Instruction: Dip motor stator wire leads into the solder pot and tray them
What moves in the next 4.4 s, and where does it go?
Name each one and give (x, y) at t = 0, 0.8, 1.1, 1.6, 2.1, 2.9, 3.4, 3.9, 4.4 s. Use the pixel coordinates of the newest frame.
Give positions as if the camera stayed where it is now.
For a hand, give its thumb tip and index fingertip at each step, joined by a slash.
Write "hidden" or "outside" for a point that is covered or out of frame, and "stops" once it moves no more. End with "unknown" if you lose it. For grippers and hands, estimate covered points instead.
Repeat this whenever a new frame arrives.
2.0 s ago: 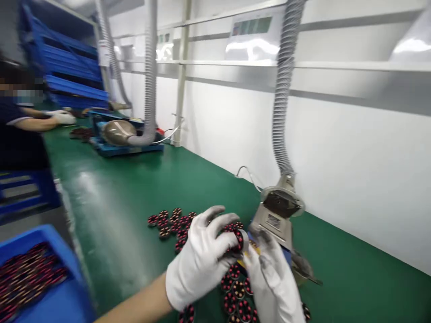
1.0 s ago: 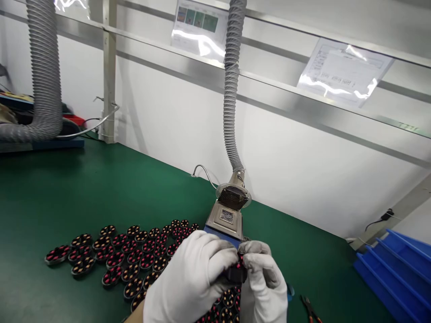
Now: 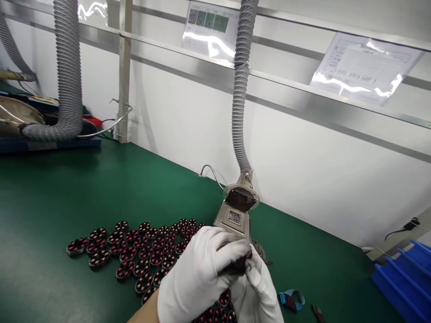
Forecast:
black motor stator with red windings: (238, 264) (243, 257) (240, 262) (238, 259) (243, 262) (242, 261) (241, 263) (241, 261) (236, 255)
left hand: (230, 255)/(247, 251) (219, 237)/(225, 241) (240, 283)/(256, 251) (241, 263)/(241, 254) (240, 279)/(253, 245) (228, 252)/(227, 236) (229, 264)/(236, 248) (229, 259)/(237, 246) (238, 249)/(241, 231)
right hand: (244, 258)/(240, 240) (251, 257)/(240, 241) (253, 258)/(241, 248) (240, 261)/(236, 243) (261, 256)/(241, 244) (256, 260)/(237, 248) (257, 264)/(242, 245) (257, 264)/(242, 243) (229, 265)/(242, 260)

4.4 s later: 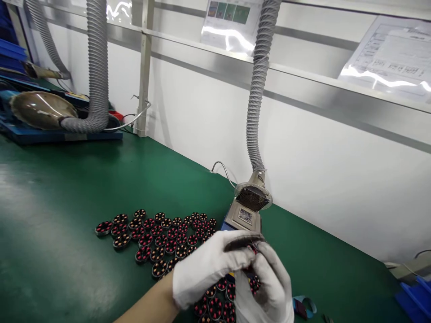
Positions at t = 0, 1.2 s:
black motor stator with red windings: (253, 254) (248, 262)
left hand: (257, 248)/(259, 231) (244, 226)/(240, 214)

